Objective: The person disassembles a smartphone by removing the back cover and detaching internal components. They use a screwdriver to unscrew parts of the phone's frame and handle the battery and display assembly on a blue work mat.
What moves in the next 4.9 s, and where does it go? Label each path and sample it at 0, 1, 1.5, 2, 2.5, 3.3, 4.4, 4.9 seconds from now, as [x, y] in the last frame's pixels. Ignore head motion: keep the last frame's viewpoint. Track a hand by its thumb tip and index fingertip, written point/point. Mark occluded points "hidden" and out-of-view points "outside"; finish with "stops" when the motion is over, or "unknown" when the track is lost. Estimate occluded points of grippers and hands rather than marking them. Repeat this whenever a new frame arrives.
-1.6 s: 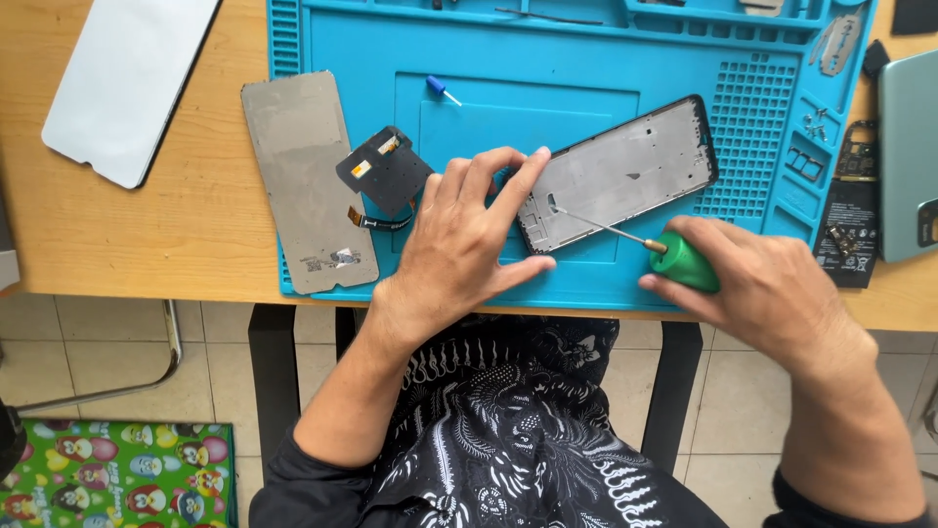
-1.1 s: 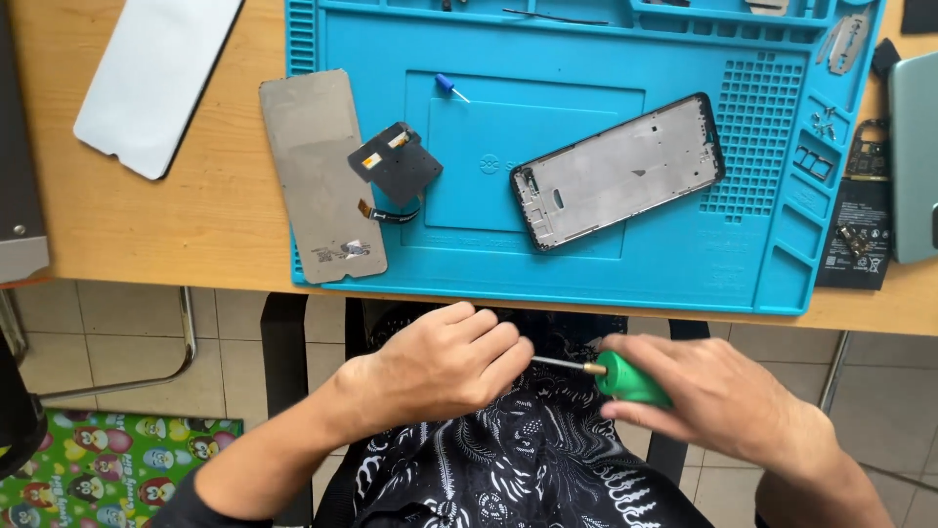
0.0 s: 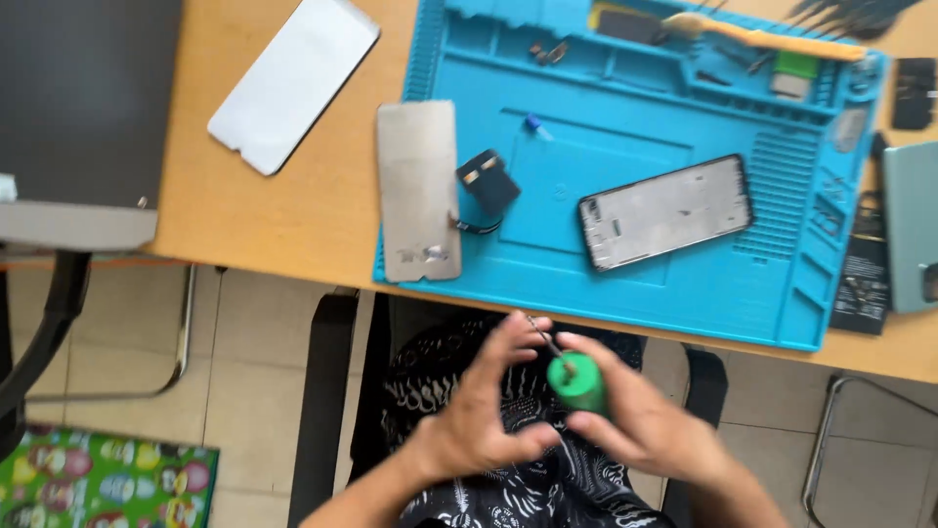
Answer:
green rotary tool with metal shaft: [576, 381] [608, 346] [563, 131] [587, 264] [603, 350] [598, 344] [544, 413] [523, 344]
silver metal tweezers: hidden hidden hidden hidden [762, 335] [762, 336] hidden [689, 275]
left hand: [550, 429]/[527, 328] [627, 376]/[633, 299] [605, 166]/[586, 58] unknown
right hand: [579, 420]/[565, 342] [779, 43]/[780, 36] outside outside [770, 318]/[758, 290] [761, 326]/[751, 305] unknown

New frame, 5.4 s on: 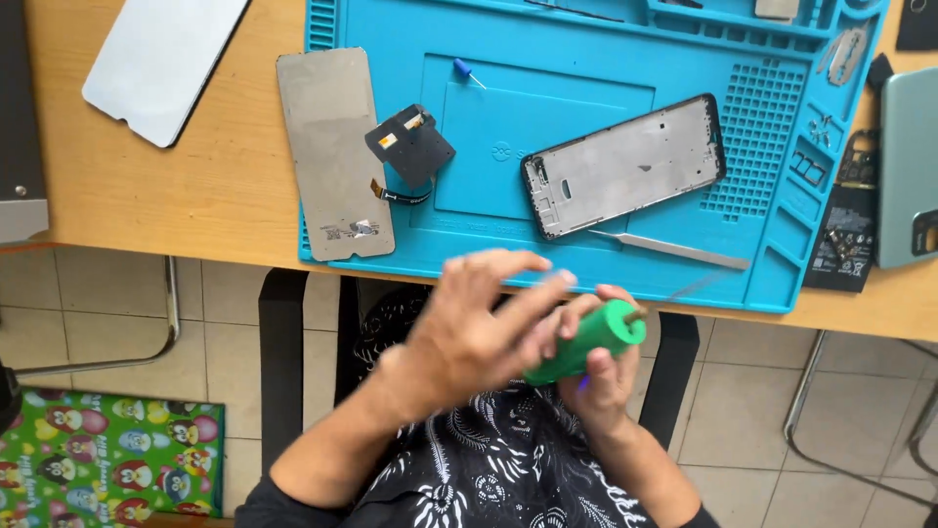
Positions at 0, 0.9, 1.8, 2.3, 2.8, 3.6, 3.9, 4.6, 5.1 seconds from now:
green rotary tool with metal shaft: [589, 340] [701, 273] [693, 271] [700, 270] [688, 275] [590, 403] [520, 430] [505, 419] [512, 412]
thin gray metal display backplate: [336, 154] [336, 154] [336, 154] [336, 154] [345, 154] [336, 384] [393, 409] [398, 426] [405, 413]
left hand: [542, 324]/[570, 281] [479, 251]/[481, 267] [297, 251]/[306, 253] [239, 273]/[251, 283] [355, 123]/[267, 42] [306, 387]/[292, 327] [407, 411]/[423, 387] [402, 414]/[417, 399] [411, 414]/[424, 392]
right hand: [608, 355]/[604, 285] [775, 277]/[742, 211] [741, 264]/[739, 212] [752, 263]/[749, 209] [744, 272]/[730, 209] [584, 415]/[589, 349] [495, 457]/[500, 395] [481, 443]/[486, 390] [486, 431]/[498, 379]

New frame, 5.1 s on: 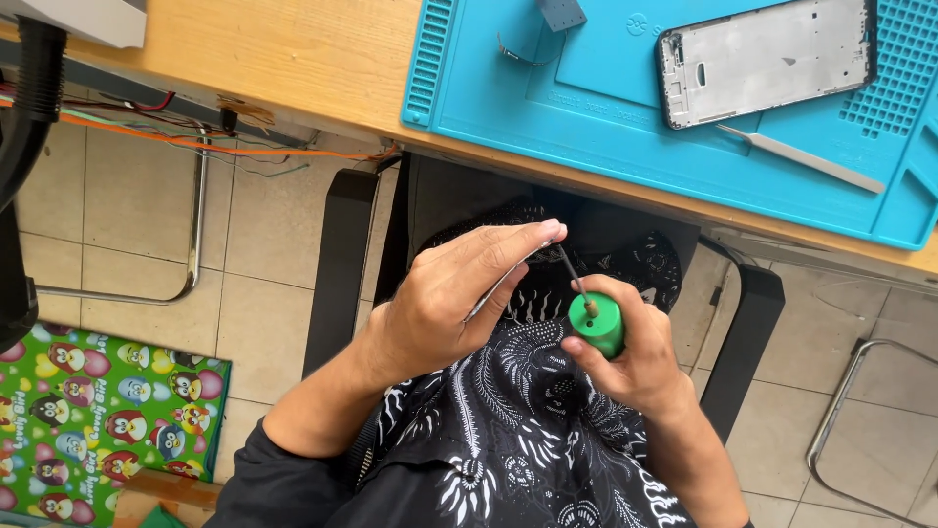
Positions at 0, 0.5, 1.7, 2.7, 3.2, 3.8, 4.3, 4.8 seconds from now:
green rotary tool with metal shaft: [596, 323] [581, 329] [563, 341] [586, 324] [591, 323] stops
thin gray metal display backplate: [501, 282] [500, 278] [508, 262] [517, 275] [509, 270] [484, 254] [472, 238] [470, 239]
left hand: [520, 268]/[550, 229] [519, 261]/[549, 226] [514, 257]/[547, 208] [534, 272]/[555, 213] [525, 264]/[553, 217] [521, 250]/[544, 216] [528, 242]/[539, 215] [529, 250]/[540, 218]
right hand: [564, 341]/[582, 288] [547, 349]/[559, 299] [534, 364]/[541, 311] [553, 345]/[565, 296] [561, 344]/[574, 286] [561, 344]/[574, 290] [558, 345]/[571, 294] [563, 341]/[576, 288]

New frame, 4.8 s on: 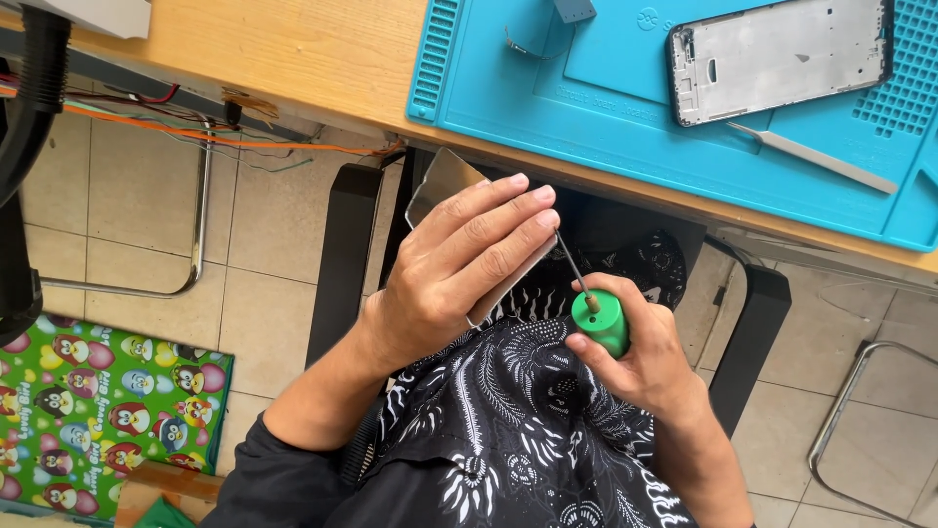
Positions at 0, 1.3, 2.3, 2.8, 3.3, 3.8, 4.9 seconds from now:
green rotary tool with metal shaft: [601, 320] [588, 335] [601, 341] [633, 326] [635, 315] [632, 311] [603, 326]
thin gray metal display backplate: [478, 235] [510, 264] [465, 241] [493, 252] [465, 290] stops
left hand: [539, 247]/[551, 215] [520, 255]/[562, 208] [528, 222]/[547, 190] [538, 294]/[542, 169] [507, 210]/[552, 195] [511, 217]/[554, 215] [506, 199]/[539, 208]
right hand: [570, 339]/[584, 286] [557, 358]/[567, 301] [569, 367]/[575, 307] [599, 355]/[614, 289] [598, 336]/[618, 277] [595, 327]/[618, 273] [568, 344]/[586, 291]

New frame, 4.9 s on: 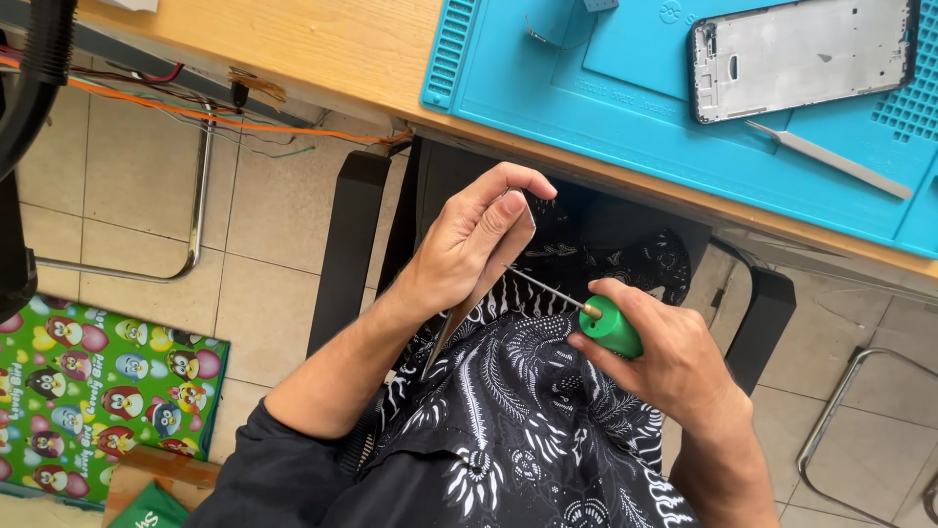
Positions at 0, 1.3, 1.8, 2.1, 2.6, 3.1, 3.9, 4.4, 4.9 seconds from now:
green rotary tool with metal shaft: [610, 326] [581, 339] [585, 333] [606, 307] [594, 315] [606, 302] [603, 309] [584, 318] [583, 316]
left hand: [521, 193]/[552, 203] [511, 183]/[548, 189] [517, 187]/[561, 196] [533, 204]/[582, 222] [531, 205]/[585, 222] [536, 213]/[593, 230] [532, 212]/[587, 228] [522, 207]/[582, 222] [526, 207]/[583, 223]
right hand: [573, 342]/[593, 290] [557, 350]/[560, 301] [557, 346]/[563, 292] [576, 323]/[586, 268] [566, 327]/[575, 272] [573, 315]/[586, 260] [572, 323]/[582, 269] [554, 337]/[561, 283] [552, 333]/[560, 278]

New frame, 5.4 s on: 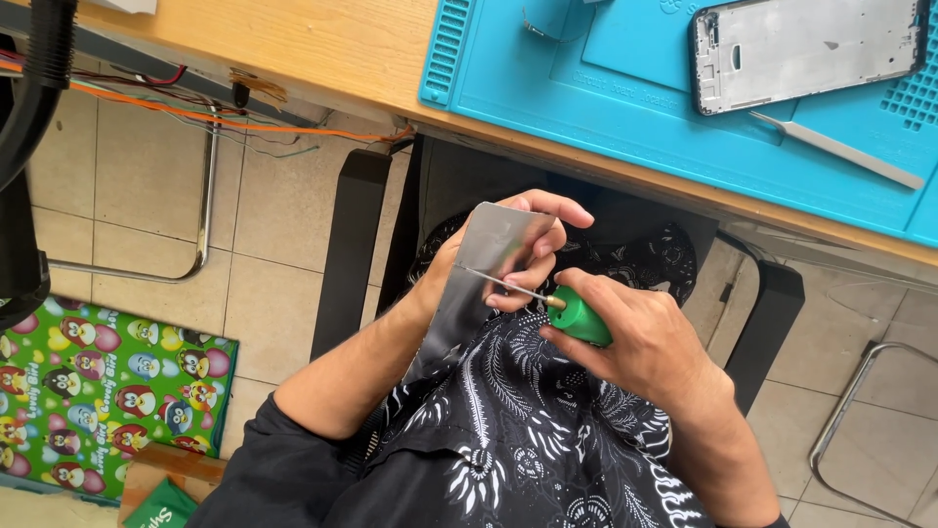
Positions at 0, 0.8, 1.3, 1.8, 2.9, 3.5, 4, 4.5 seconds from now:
green rotary tool with metal shaft: [577, 315] [557, 327] [551, 332] [629, 318] [688, 311] [673, 309] [663, 316] [678, 308]
thin gray metal display backplate: [472, 286] [467, 279] [464, 273] [503, 242] [581, 237] [579, 227] [572, 225] [583, 222]
left hand: [522, 201]/[580, 215] [512, 181]/[564, 187] [501, 172]/[548, 172] [413, 172]/[438, 165] [593, 297]/[600, 181] [599, 282]/[599, 171] [594, 276]/[589, 161] [598, 289]/[588, 158]
right hand: [549, 332]/[555, 278] [533, 345]/[535, 296] [527, 350]/[529, 300] [557, 309]/[610, 285] [640, 329]/[681, 272] [628, 323]/[663, 272] [620, 326]/[652, 280] [634, 319]/[668, 270]

